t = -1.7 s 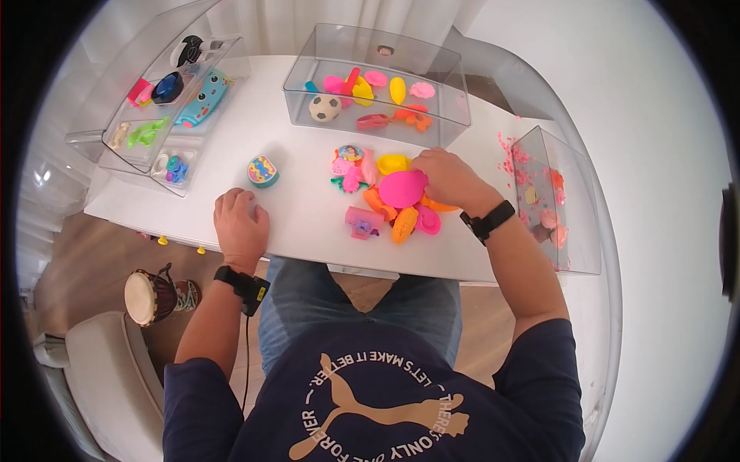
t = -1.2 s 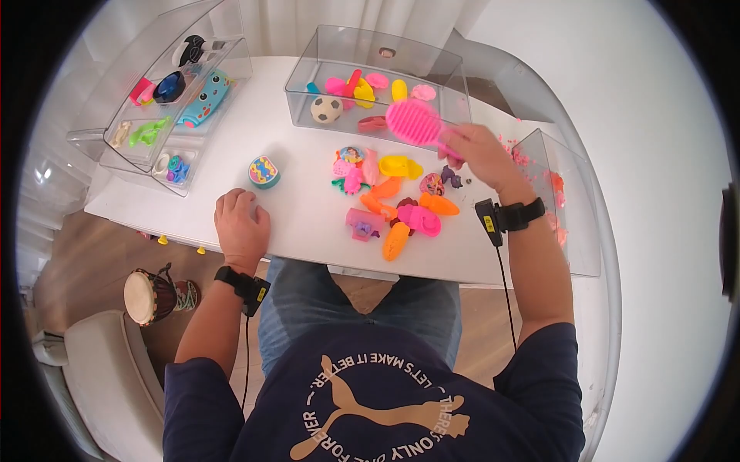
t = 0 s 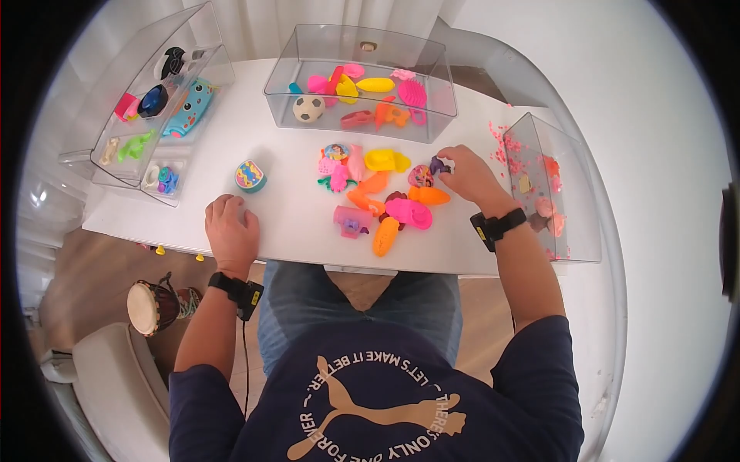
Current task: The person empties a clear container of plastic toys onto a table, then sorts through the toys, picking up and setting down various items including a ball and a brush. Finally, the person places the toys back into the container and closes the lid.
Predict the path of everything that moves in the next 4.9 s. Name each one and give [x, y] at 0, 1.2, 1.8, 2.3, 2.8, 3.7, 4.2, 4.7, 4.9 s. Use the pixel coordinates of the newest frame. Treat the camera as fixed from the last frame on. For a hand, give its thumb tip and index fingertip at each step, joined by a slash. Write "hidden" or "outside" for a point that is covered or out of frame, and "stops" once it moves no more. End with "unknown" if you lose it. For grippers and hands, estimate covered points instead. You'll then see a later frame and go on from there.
orange toy carrot: [429, 195] [459, 99] [429, 114] [401, 129] stops
yellow toy pitcher: [386, 161] [386, 161] [386, 161] [380, 160] [417, 59] [406, 110] stops
pale pink oval toy: [356, 163] [356, 163] [356, 163] [356, 163] [356, 163] [361, 163] [368, 158] [408, 63] [393, 81]
right hand: [445, 171]/[442, 158] [453, 112]/[456, 89] [402, 142]/[392, 121] [397, 166]/[380, 148] [418, 76]/[420, 45] [373, 164]/[365, 154] [379, 164]/[373, 151] [415, 76]/[409, 66] [425, 77]/[425, 63]

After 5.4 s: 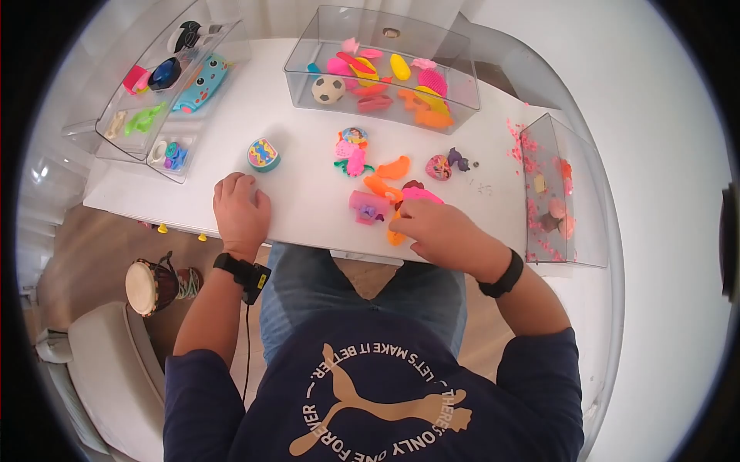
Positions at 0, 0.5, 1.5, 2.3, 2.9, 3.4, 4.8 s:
yellow-orange oblong food toy: [397, 229] [392, 239] [383, 83] stops
hot pink plastic mold: [421, 198] [421, 198] [421, 198] [432, 176] [411, 75] stops
orange wedge-shaped toy: [393, 169] [393, 169] [393, 169] [393, 169] [393, 169] [392, 168] [450, 84]
right hand: [415, 239]/[398, 227] [407, 236]/[394, 223] [435, 136]/[435, 118] [436, 194]/[437, 162] [444, 70]/[455, 53] [402, 178]/[393, 161] [396, 200]/[405, 197]

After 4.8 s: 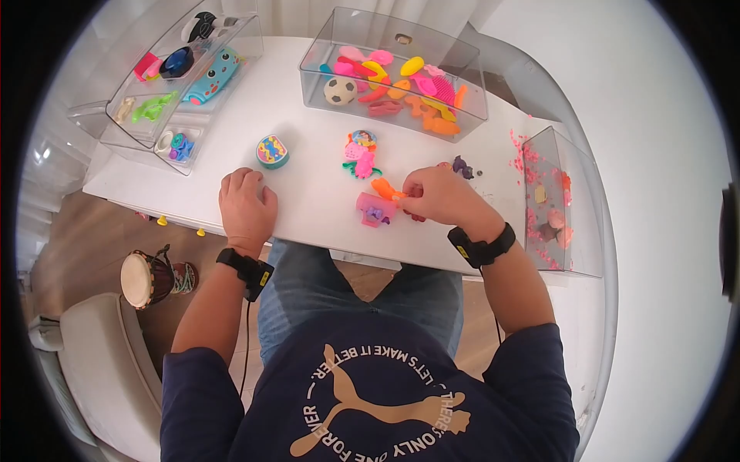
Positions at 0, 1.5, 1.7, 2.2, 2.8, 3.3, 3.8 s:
orange elongated plastic toy: [388, 191] [415, 82] stops
dark purple figurine: [462, 167] [463, 166] [463, 166] [473, 131] [426, 94] stops
pink princess picture toy: [445, 175] [445, 175] [445, 175] [445, 175] [445, 175] [443, 176] [462, 106]
right hand: [403, 204]/[412, 201] [466, 168]/[464, 151] [464, 173]/[462, 154] [474, 141]/[470, 122] [474, 109]/[475, 91] [446, 185]/[439, 167] [457, 115]/[459, 96]

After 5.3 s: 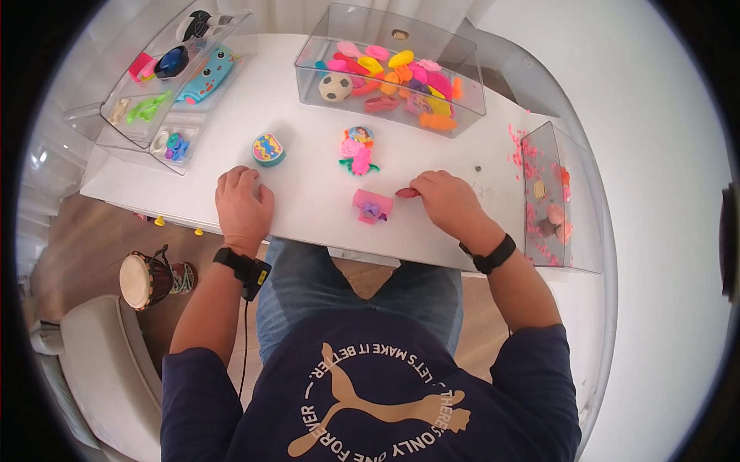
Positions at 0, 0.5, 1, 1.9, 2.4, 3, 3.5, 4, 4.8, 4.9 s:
dark red plastic piece: [408, 192] [444, 67] [395, 84] [395, 84] [395, 84] [395, 84] [395, 84] [395, 84] hidden hidden
bright pink animal toy: [361, 161] [361, 161] [361, 164] [416, 92] [435, 82] [435, 82] [435, 82] hidden hidden hidden
green toy dinosaur: [350, 165] [350, 165] [350, 165] [350, 165] [350, 165] [381, 168] [392, 161] [440, 55] [444, 80] [444, 80]
right hand: [427, 193]/[415, 186] [457, 79]/[455, 70] [371, 167]/[355, 154] [415, 105]/[416, 92] [448, 75]/[451, 63] [380, 182]/[389, 163] [391, 172]/[396, 156] [443, 59]/[445, 56] [374, 146]/[358, 138] [376, 147]/[363, 141]

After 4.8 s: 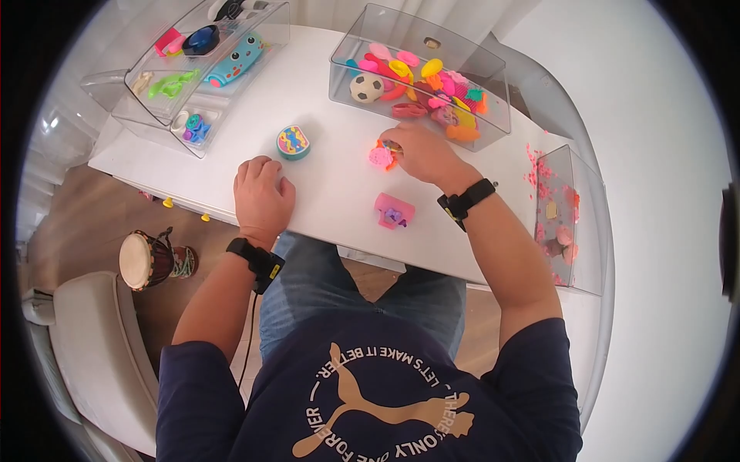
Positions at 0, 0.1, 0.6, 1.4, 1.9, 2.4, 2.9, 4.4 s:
light blue princess picture disc: [390, 146] [391, 147] [458, 88] [451, 83] stops
small light pink mold: [380, 157] [380, 157] [380, 157] [383, 162] [397, 125] [476, 85] [441, 98] [441, 98]
right hand: [400, 151]/[386, 142] [402, 153]/[390, 145] [463, 89]/[458, 88] [390, 172]/[382, 151] [398, 130]/[401, 119] [479, 85]/[485, 80] [396, 172]/[385, 146] [397, 166]/[381, 141]

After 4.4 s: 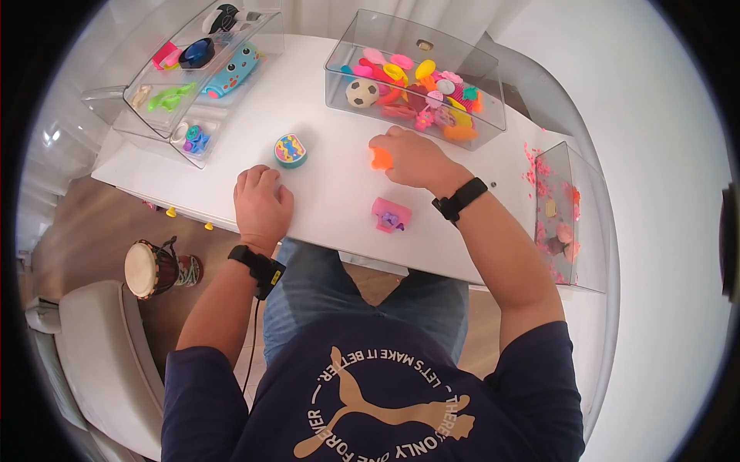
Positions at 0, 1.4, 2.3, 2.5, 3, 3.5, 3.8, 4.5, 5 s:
orange star-shaped mold: [382, 158] [456, 95] stops
pink block toy with purple decoration: [391, 216] [391, 215] [475, 97] [478, 95] [438, 106] stops
teal Easter egg stamp: [290, 150] [290, 150] [290, 150] [290, 150] [290, 150] [291, 153] [290, 147] [354, 60] [387, 57]
left hand: [280, 189]/[277, 176] [280, 188]/[277, 175] [280, 188]/[277, 176] [280, 189]/[277, 176] [282, 188]/[277, 177] [295, 176]/[274, 151] [309, 159]/[279, 130] [375, 77]/[355, 52] [398, 69]/[390, 41]
right hand: [393, 169]/[377, 146] [400, 217]/[400, 183] [464, 109]/[469, 88] [479, 98]/[484, 77] [493, 182]/[496, 166] [477, 245]/[481, 234] [476, 248]/[479, 239] [477, 250]/[479, 242] [481, 251]/[484, 243]

